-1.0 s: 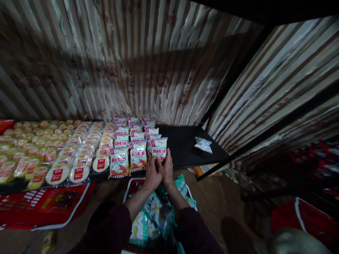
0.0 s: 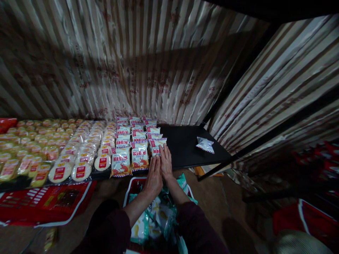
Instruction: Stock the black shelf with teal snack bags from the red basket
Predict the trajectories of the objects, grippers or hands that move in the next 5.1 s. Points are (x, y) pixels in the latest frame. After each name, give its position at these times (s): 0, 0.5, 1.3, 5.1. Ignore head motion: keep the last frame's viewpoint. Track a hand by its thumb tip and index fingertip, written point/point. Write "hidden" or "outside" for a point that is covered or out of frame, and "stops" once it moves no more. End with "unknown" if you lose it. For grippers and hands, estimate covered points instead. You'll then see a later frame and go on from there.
left hand: (159, 172)/(159, 158) (159, 174)/(160, 159) (156, 192)/(157, 175) (161, 201)/(162, 190)
right hand: (159, 156)/(160, 146) (160, 159)/(164, 148) (158, 174)/(162, 162) outside

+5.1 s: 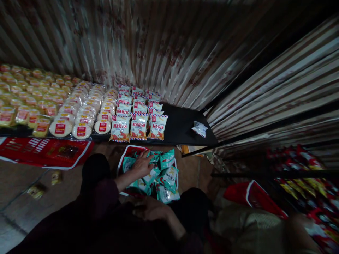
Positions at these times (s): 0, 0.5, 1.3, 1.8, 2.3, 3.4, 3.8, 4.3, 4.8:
white snack bag with striped edges: (200, 129) (200, 129) (193, 127) (186, 142) (187, 136) (155, 163) (143, 171) (139, 169) (144, 168)
left hand: (152, 165)/(153, 157) (152, 171)/(151, 162) (170, 158)/(170, 152) (184, 143)/(182, 139) (186, 146)/(184, 139) (151, 165)/(150, 160) (139, 172)/(137, 165) (138, 173)/(134, 169) (141, 169)/(140, 165)
right hand: (136, 205)/(136, 209) (172, 169)/(170, 163) (187, 134)/(186, 131) (181, 149)/(182, 138) (184, 147)/(182, 138) unknown

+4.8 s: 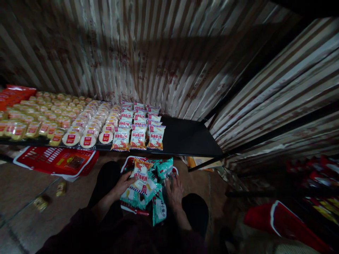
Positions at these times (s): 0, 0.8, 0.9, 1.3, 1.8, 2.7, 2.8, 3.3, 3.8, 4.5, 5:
white snack bag with striped edges: (141, 175) (149, 174) (148, 179) (154, 179) (155, 170) (162, 168) (161, 169) (165, 171) (161, 170) (158, 173) (156, 170)
left hand: (138, 176)/(139, 174) (149, 170)/(149, 168) (150, 176)/(149, 174) (153, 176)/(153, 166) (152, 166)/(147, 163) (161, 170)/(158, 168) (159, 170)/(157, 170) (159, 174)/(159, 172) (152, 170)/(150, 178) (156, 161)/(155, 161) (153, 158)/(152, 161)
right hand: (167, 179)/(169, 173) (160, 162)/(158, 159) (160, 165)/(160, 158) (158, 172)/(158, 169) (167, 169)/(166, 168) (164, 170)/(163, 167) (165, 169)/(163, 166) (170, 166)/(168, 165) unknown

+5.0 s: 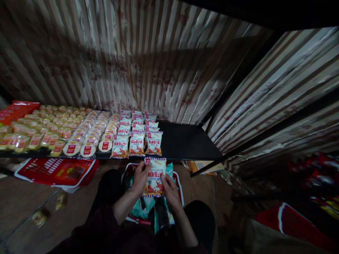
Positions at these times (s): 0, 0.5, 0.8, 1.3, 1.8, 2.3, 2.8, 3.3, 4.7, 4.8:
white snack bag with striped edges: (155, 176) (157, 177) (158, 173) (171, 168) (170, 167) (152, 161) (138, 149) (138, 148) stops
left hand: (151, 165)/(150, 167) (153, 163)/(152, 167) (154, 159)/(154, 161) (162, 176)/(165, 167) (165, 179)/(167, 170) (151, 172)/(144, 158) (136, 157)/(131, 147) (134, 157)/(131, 148) (130, 158)/(127, 148) (129, 158)/(126, 148)
right hand: (162, 176)/(157, 173) (165, 174)/(160, 175) (165, 176)/(162, 174) (177, 173)/(172, 172) (176, 173)/(170, 170) (156, 166)/(153, 162) (140, 159)/(144, 150) (139, 159)/(143, 150) (139, 156)/(146, 148) (139, 155)/(145, 147)

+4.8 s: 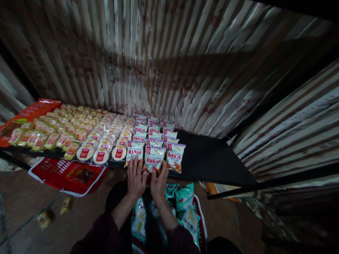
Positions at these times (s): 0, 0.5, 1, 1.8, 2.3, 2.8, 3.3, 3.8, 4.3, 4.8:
white snack bag with striped edges: (154, 159) (152, 159) (153, 157) (154, 155) (154, 154) (153, 152) stops
white snack bag with striped edges: (135, 154) (135, 153) (136, 151) (136, 151) (136, 150) (136, 149) (134, 149) (136, 148) stops
left hand: (144, 172)/(142, 160) (140, 169)/(140, 160) (144, 167)/(144, 157) (144, 166)/(146, 157) (143, 164)/(145, 155) (143, 162)/(143, 153) (142, 162)/(144, 153) (138, 160)/(139, 150) (138, 159)/(139, 150) (142, 161)/(144, 153)
right hand: (156, 171)/(164, 162) (151, 170)/(161, 161) (152, 168)/(159, 159) (152, 165)/(157, 155) (150, 161)/(158, 153) (150, 158)/(160, 151) (152, 156)/(159, 149) (150, 160)/(158, 151) stops

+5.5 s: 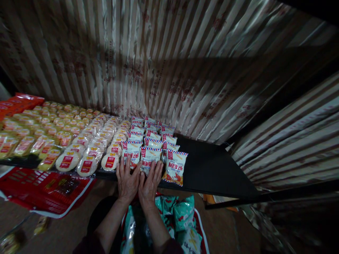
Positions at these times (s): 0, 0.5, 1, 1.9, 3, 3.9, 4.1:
right hand: (143, 173)/(155, 163) (144, 179)/(151, 168) (145, 175)/(152, 164) (143, 175)/(151, 163) (143, 174)/(149, 162) (143, 177)/(146, 165) (144, 181)/(145, 168)

